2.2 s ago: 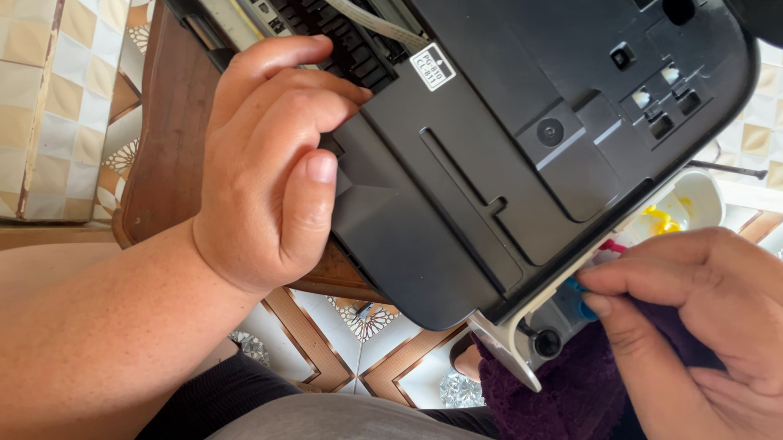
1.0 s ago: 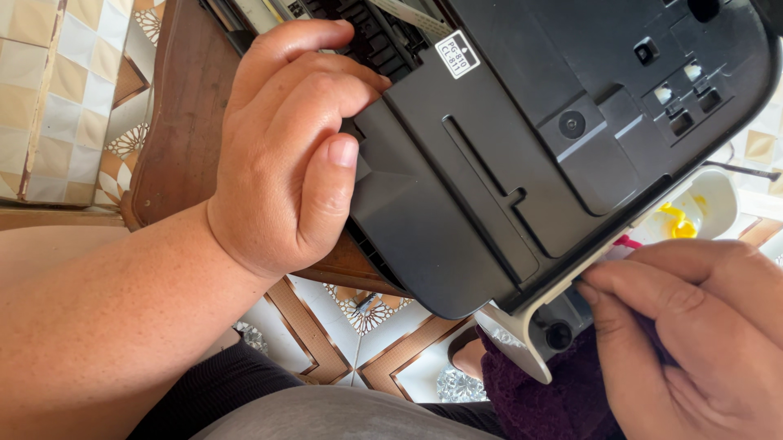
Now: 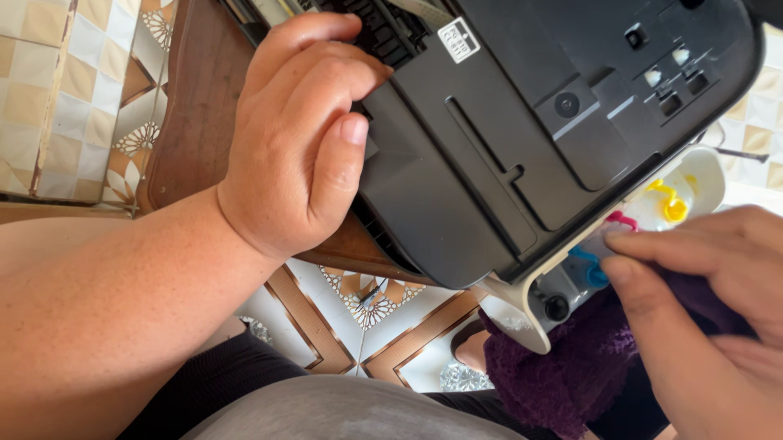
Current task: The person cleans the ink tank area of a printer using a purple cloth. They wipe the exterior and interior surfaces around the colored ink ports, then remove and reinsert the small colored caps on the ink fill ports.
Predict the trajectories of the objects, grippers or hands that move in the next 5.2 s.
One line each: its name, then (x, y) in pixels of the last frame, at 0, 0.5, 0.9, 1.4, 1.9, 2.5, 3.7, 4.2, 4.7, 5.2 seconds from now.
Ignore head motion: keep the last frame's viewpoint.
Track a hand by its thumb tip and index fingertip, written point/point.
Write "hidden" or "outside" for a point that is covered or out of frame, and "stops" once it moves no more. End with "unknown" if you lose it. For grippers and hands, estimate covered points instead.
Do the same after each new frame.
black ink port cap: (553, 306) (549, 301) (547, 296) (543, 291) (539, 306) (554, 302) (567, 305) (565, 304) (561, 305) (556, 309)
left hand: (353, 115)/(375, 97) (347, 111)/(370, 91) (354, 111)/(372, 91) (349, 113)/(372, 94) (352, 112)/(373, 94) (352, 111)/(374, 92) (380, 111)/(390, 93) (378, 111)/(391, 94) (369, 113)/(385, 94) (358, 115)/(381, 97)
right hand: (593, 261)/(605, 234) (546, 307)/(552, 273) (546, 297)/(551, 277) (544, 305)/(553, 270) (548, 293)/(554, 276) (564, 289)/(579, 278) (574, 303)/(581, 283) (565, 300)/(578, 285) (568, 302)/(590, 286) (565, 306)/(585, 288)

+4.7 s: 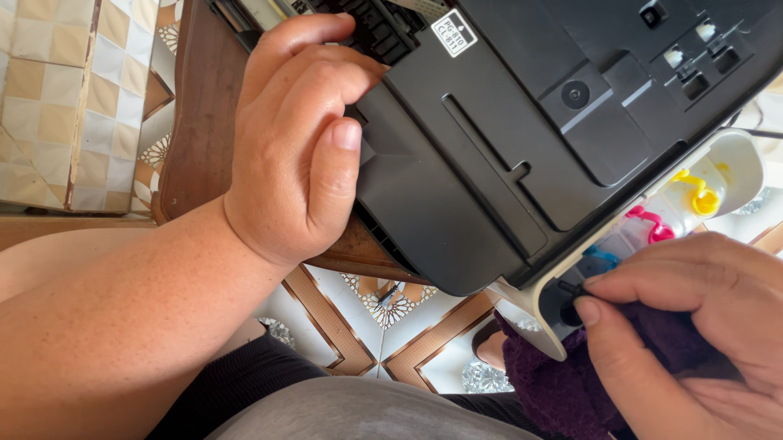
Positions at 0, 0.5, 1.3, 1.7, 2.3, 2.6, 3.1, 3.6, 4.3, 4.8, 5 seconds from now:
purple cloth: (569, 379) (569, 379) (589, 363) (595, 355) (592, 355) (545, 380) stops
black ink port cap: (569, 304) (563, 309) (558, 315) (558, 315) (558, 315) (558, 315) (556, 305) (554, 297) hidden hidden hidden
left hand: (356, 116)/(375, 94) (344, 118)/(371, 97) (345, 116)/(366, 90) (344, 123)/(361, 101) (353, 118)/(364, 90) (347, 117)/(362, 89) (337, 119)/(358, 95) (336, 120)/(358, 97) (332, 117)/(354, 97) stops
right hand: (581, 297)/(604, 280) (579, 302)/(598, 282) (656, 307)/(652, 252) (724, 312)/(738, 263) (670, 276)/(705, 271) (639, 276)/(641, 258) (553, 298)/(568, 263) (571, 285)/(586, 269) (561, 286)/(572, 269) (556, 299)/(565, 275) (558, 300)/(564, 273)

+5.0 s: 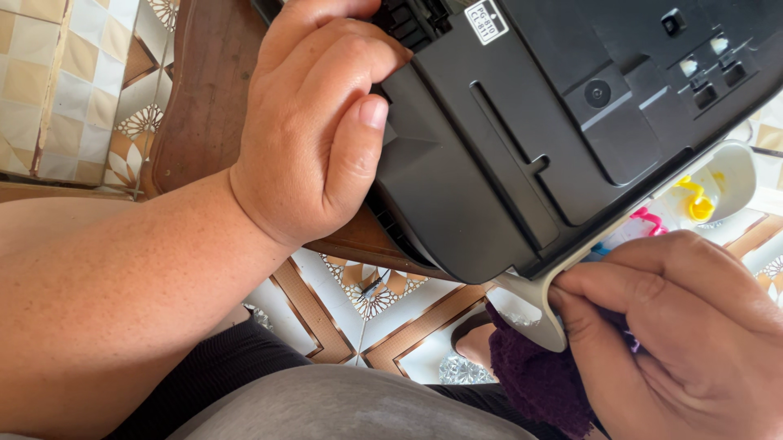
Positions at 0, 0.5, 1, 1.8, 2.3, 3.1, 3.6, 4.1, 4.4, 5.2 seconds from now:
purple cloth: (548, 373) (548, 373) (548, 373) (548, 373) (548, 373) (713, 364) (739, 351) (702, 362) (636, 363) (635, 358)
left hand: (371, 98)/(386, 82) (368, 96)/(386, 78) (389, 96)/(398, 78) (382, 108)/(402, 82) (379, 111)/(397, 80) (379, 114)/(394, 77) (383, 113)/(396, 93) (400, 101)/(402, 84) (401, 98)/(407, 84) (409, 97)/(414, 80)
right hand: (563, 298)/(572, 272) (579, 285)/(591, 259) (561, 322)/(573, 277) (561, 332)/(567, 284) (569, 384)/(555, 334) (662, 254)/(669, 234) outside (710, 237)/(710, 210) (692, 262)/(678, 233) (747, 251)/(746, 213)

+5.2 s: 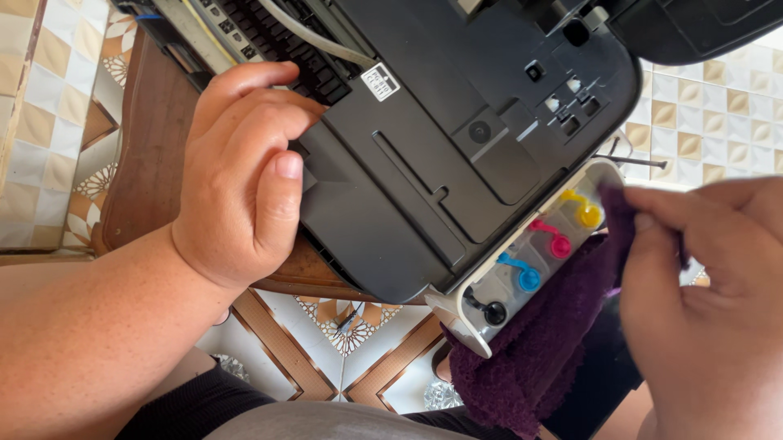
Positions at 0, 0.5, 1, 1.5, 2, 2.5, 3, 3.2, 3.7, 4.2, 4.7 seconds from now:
right hand: (623, 230)/(611, 199) (610, 246)/(603, 228) (634, 251)/(642, 237) (606, 216)/(608, 196) (591, 214)/(597, 205) (595, 212)/(601, 207) (603, 206)/(610, 210) (603, 206)/(609, 205) (601, 204)/(610, 205) (603, 203)/(613, 209) (619, 217)/(620, 199)

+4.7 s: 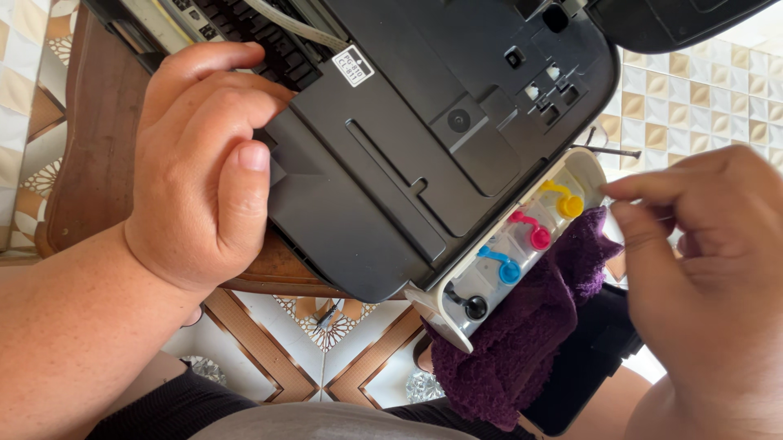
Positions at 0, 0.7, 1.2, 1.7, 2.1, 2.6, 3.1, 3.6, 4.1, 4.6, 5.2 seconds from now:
yellow ink port cap: (565, 200) (566, 200) (567, 199) (610, 185) (616, 169) (601, 207) (599, 216) (594, 199) (582, 201) (584, 207) (605, 187)
left hand: (268, 137)/(283, 118) (268, 139)/(284, 119) (274, 139)/(287, 119) (265, 143)/(283, 120) (249, 133)/(270, 107) (271, 146)/(282, 117) (201, 188)/(217, 126) (194, 207)/(214, 143) (260, 168)/(265, 141) (248, 148)/(259, 117) (242, 161)/(249, 126)
right hand: (612, 211)/(614, 193) (587, 205)/(595, 203) (605, 204)/(610, 202) (642, 207)/(645, 200) (642, 193)/(646, 175) (629, 229)/(629, 214) (625, 239)/(636, 220) (619, 220)/(626, 206) (612, 219)/(616, 203) (613, 215)/(609, 202) (622, 202)/(622, 191)

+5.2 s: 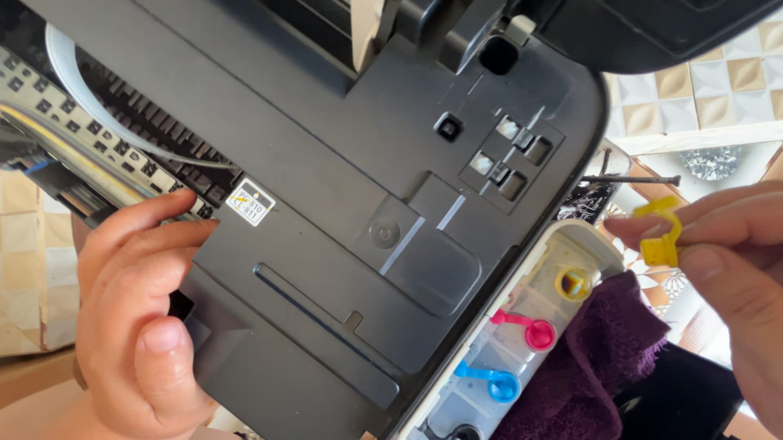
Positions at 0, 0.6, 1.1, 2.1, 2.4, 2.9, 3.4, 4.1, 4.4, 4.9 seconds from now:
yellow ink port cap: (659, 236) (647, 238) (571, 261) (538, 278) (539, 277) (546, 275) (547, 273) (533, 281) (536, 282) hidden
left hand: (167, 317)/(203, 253) (179, 317)/(209, 263) (192, 304)/(219, 261) (197, 283)/(227, 245) (198, 284)/(229, 246) (201, 282)/(226, 254) (202, 279)/(227, 250) (202, 284)/(226, 257) (196, 287)/(226, 259) (193, 285)/(223, 258)
right hand: (686, 256)/(683, 242) (662, 245)/(675, 245) (597, 276)/(602, 267) (562, 284)/(564, 284) (558, 276)/(563, 284) (572, 289)/(570, 286) (574, 290)/(571, 284) (547, 273)/(546, 266) (548, 274)/(546, 269) (550, 271)/(544, 275)

